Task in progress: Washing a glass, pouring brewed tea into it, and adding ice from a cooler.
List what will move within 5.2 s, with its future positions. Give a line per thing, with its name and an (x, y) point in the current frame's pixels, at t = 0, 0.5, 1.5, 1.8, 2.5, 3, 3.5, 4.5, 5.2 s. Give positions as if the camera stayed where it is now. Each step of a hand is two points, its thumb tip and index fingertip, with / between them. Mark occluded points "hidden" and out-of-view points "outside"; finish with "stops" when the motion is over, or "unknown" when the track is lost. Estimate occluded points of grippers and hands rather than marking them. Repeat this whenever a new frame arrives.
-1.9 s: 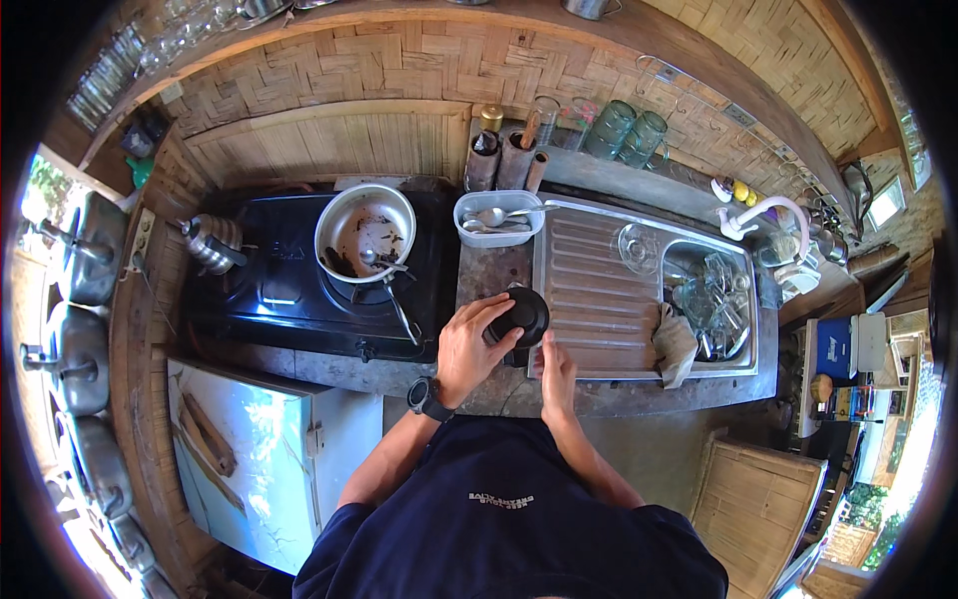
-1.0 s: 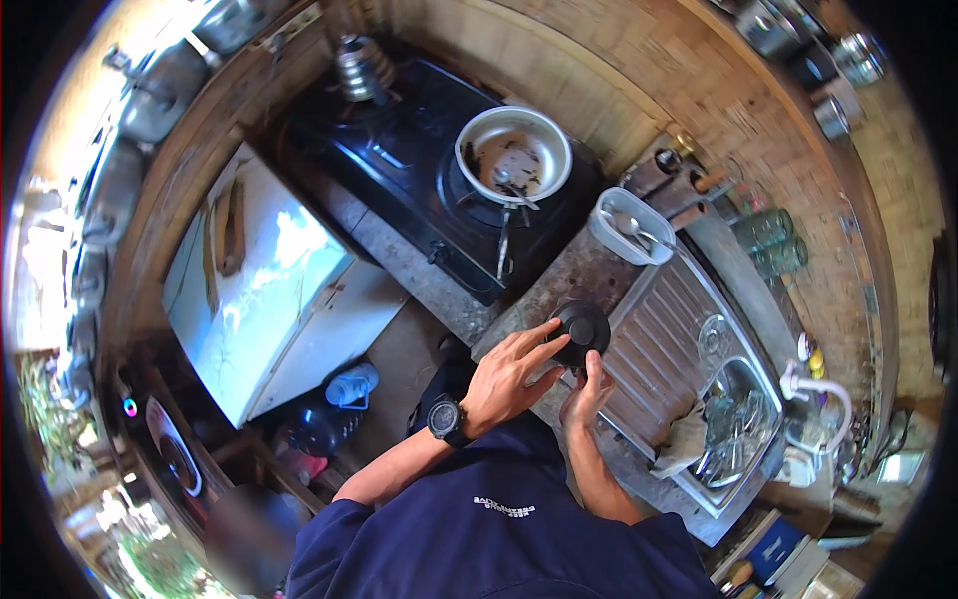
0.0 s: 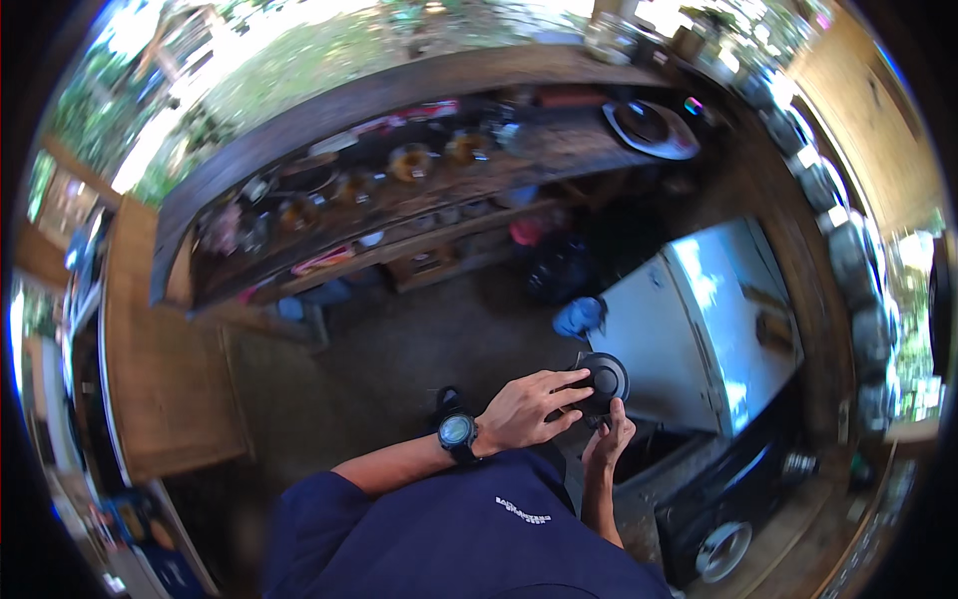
glass French press with black lid: (600, 383) (404, 308) (259, 243) (249, 237) stops
left hand: (578, 419)/(589, 394) (405, 347)/(386, 318) (256, 278)/(235, 242) (247, 271)/(230, 231) (239, 254)/(234, 223) stops
right hand: (619, 400)/(603, 418) (434, 293)/(456, 321) (280, 224)/(291, 247) (265, 217)/(273, 239) (258, 207)/(269, 225) stops

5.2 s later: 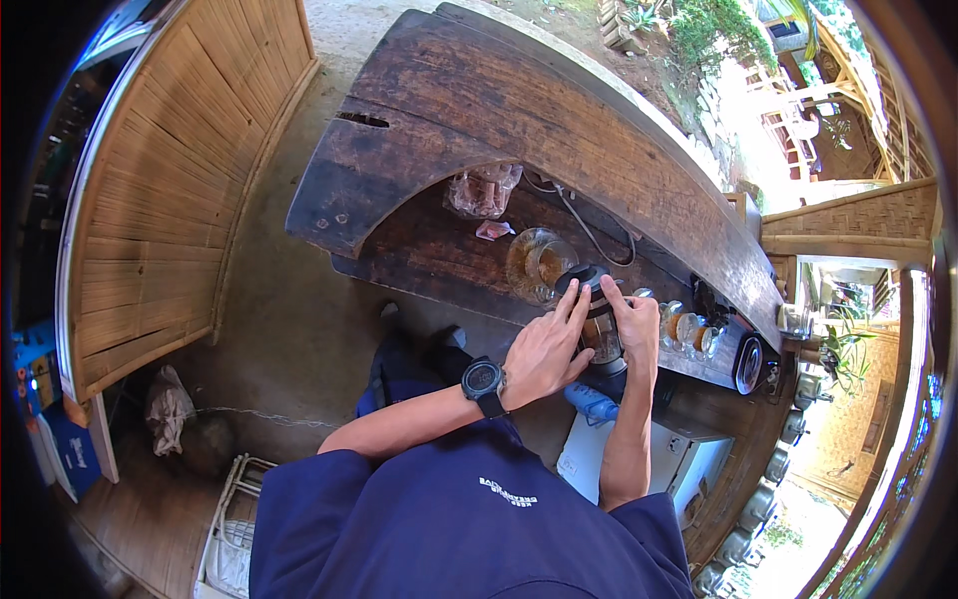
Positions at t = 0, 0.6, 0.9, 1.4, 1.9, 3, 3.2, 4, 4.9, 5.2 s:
glass French press with black lid: (594, 316) (595, 316) (595, 316) (596, 315) (606, 315) (645, 348) (644, 348) (645, 346) (684, 365) (687, 360)
left hand: (588, 355)/(582, 287) (589, 355)/(581, 287) (589, 354)/(582, 287) (591, 355)/(584, 286) (599, 373)/(615, 310) (628, 394)/(649, 343) (630, 393)/(649, 341) (631, 393)/(651, 344) (677, 405)/(693, 364) (685, 393)/(692, 350)
right hand: (605, 280)/(610, 318) (604, 280)/(613, 318) (605, 278)/(612, 316) (606, 280)/(613, 317) (632, 301)/(628, 338) (661, 323)/(657, 354) (658, 321)/(658, 353) (660, 321)/(655, 352) (697, 353)/(684, 370) (698, 339)/(688, 355)

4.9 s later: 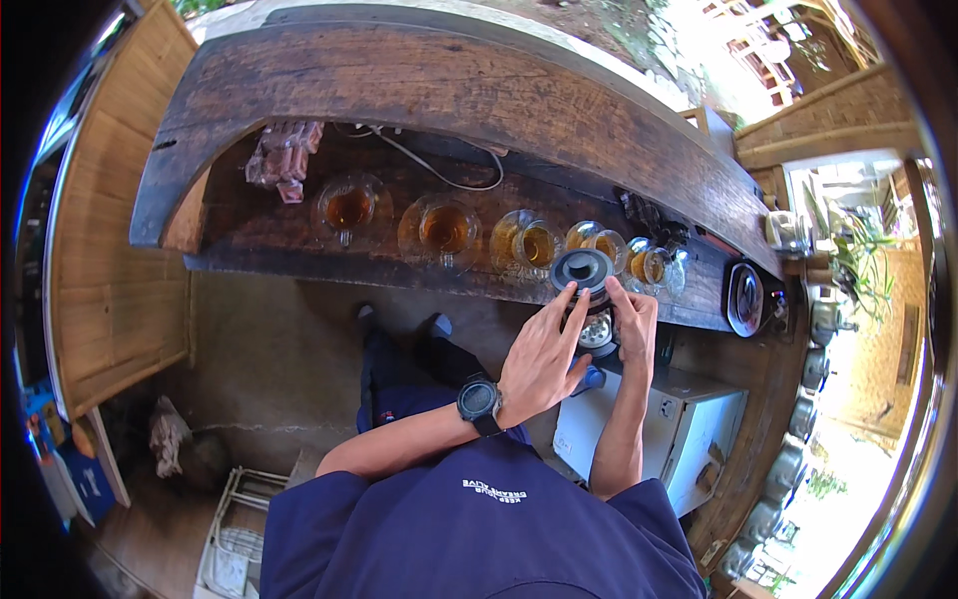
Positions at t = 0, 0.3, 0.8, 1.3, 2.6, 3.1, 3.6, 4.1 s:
glass French press with black lid: (588, 299) (593, 291) (592, 287) (593, 283) (591, 285) (652, 305) (656, 292) (651, 289)
left hand: (585, 359)/(585, 292) (596, 340)/(581, 273) (593, 335)/(570, 267) (594, 333)/(566, 263) (597, 344)/(587, 275) (649, 361)/(659, 302) (658, 331)/(644, 277) unknown
right hand: (611, 280)/(603, 308) (608, 259)/(607, 287) (597, 249)/(605, 279) (591, 244)/(607, 270) (613, 258)/(616, 289) (675, 289)/(674, 322) (658, 259)/(655, 278) (649, 252)/(657, 274)

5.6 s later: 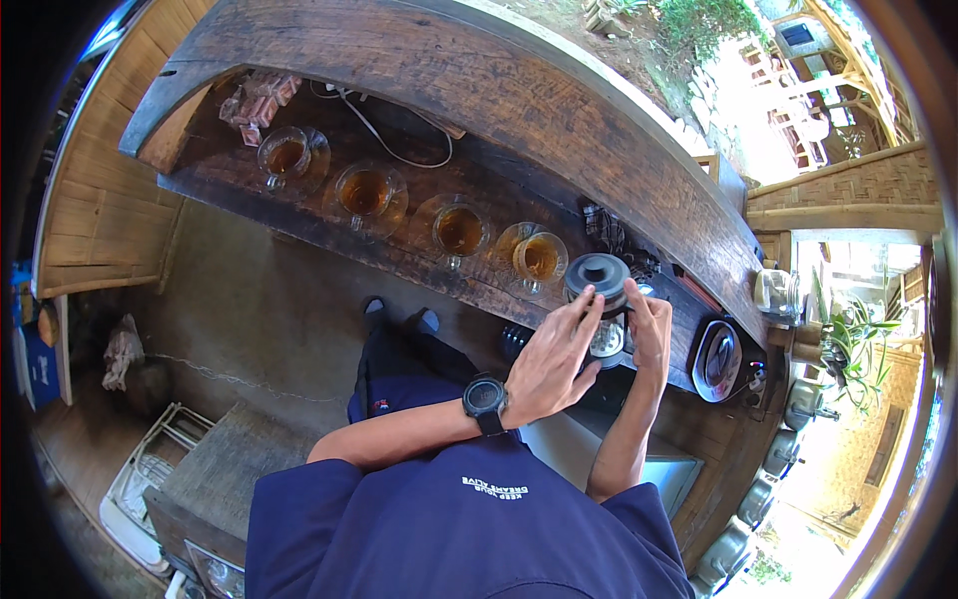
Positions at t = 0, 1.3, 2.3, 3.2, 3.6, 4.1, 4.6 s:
glass French press with black lid: (600, 305) (648, 326) (640, 317) (589, 283) (590, 280) (590, 279) (622, 300)
left hand: (597, 366)/(599, 297) (625, 378)/(634, 317) (625, 382)/(648, 338) (581, 341)/(581, 294) (582, 340)/(581, 293) (584, 338)/(581, 290) (603, 359)/(617, 318)
right hand: (627, 283)/(625, 320) (647, 291)/(658, 319) (669, 298)/(673, 333) (580, 245)/(609, 270) (578, 245)/(607, 265) (578, 241)/(607, 263) (639, 269)/(634, 303)

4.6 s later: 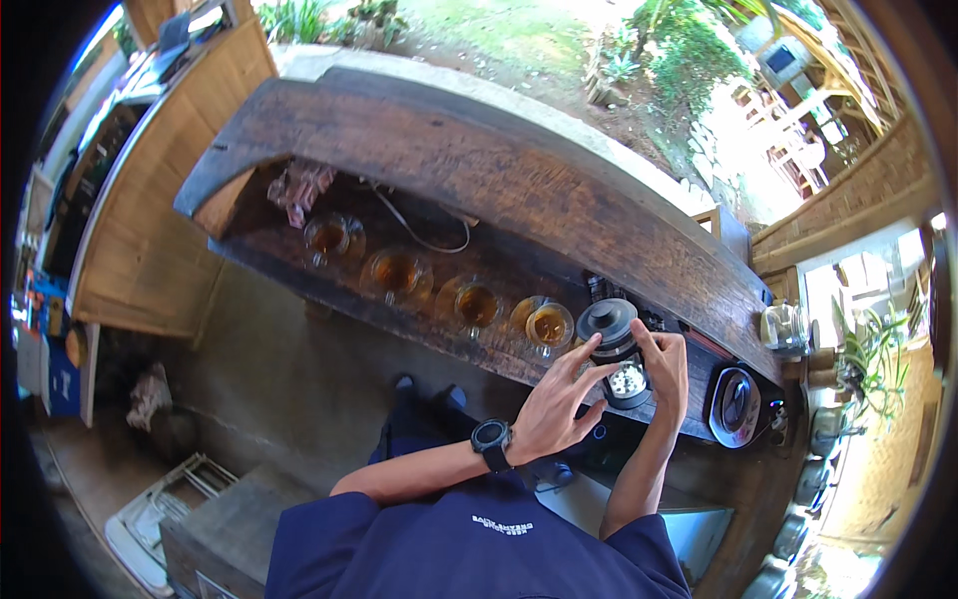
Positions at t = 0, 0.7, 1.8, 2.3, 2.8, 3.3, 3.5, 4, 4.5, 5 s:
glass French press with black lid: (617, 350) (610, 478) outside outside stops
left hand: (605, 404)/(614, 367) (549, 506)/(570, 499) outside outside outside outside outside (543, 530)/(553, 521) (553, 400)/(548, 375) (570, 370)/(557, 347)
right hand: (634, 324)/(634, 357) (631, 487)/(610, 487) outside outside outside outside outside (552, 526)/(544, 522) (606, 410)/(606, 402) (596, 374)/(609, 363)

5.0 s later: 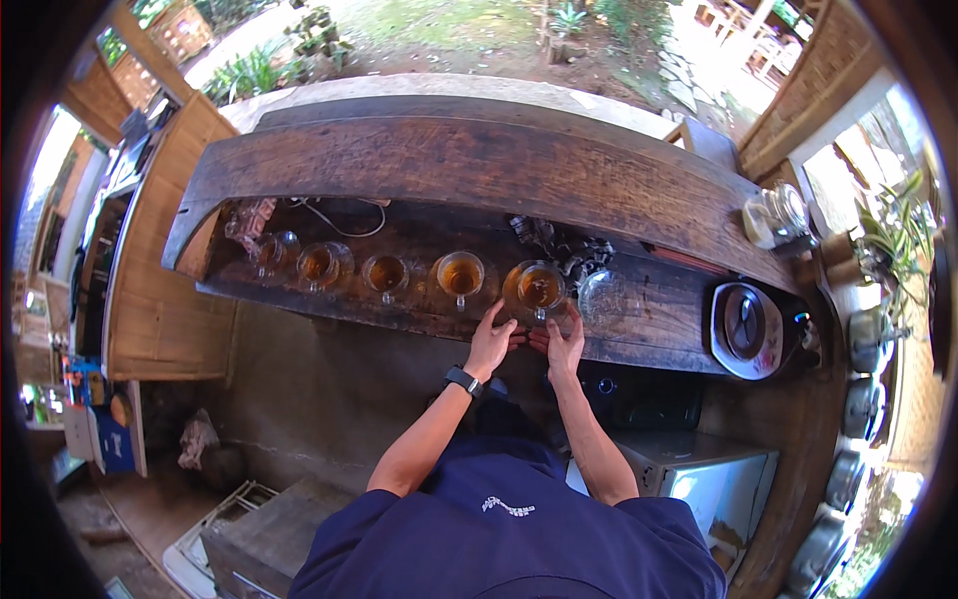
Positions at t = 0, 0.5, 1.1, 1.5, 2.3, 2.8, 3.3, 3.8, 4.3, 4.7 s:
glass teacup with glass saucer: (537, 289) (534, 310) (403, 395) (266, 456) (152, 467) (124, 462) (105, 455) (92, 442) (86, 446) (86, 451)
left hand: (513, 321)/(501, 301) (510, 335)/(504, 317) (405, 402)/(402, 380) (289, 458)/(279, 440) (176, 476)/(177, 471) (142, 470)/(145, 467) (123, 463)/(124, 462) (110, 450)/(110, 450) (101, 453)/(102, 452) (100, 457)/(101, 457)
right hand: (551, 320)/(568, 305) (557, 338)/(570, 320) (456, 394)/(463, 366) (315, 437)/(316, 407) (176, 443)/(173, 430) (142, 441)/(141, 434) (120, 438)/(120, 434) (104, 428)/(105, 426) (97, 433)/(99, 430) (94, 435)/(97, 436)

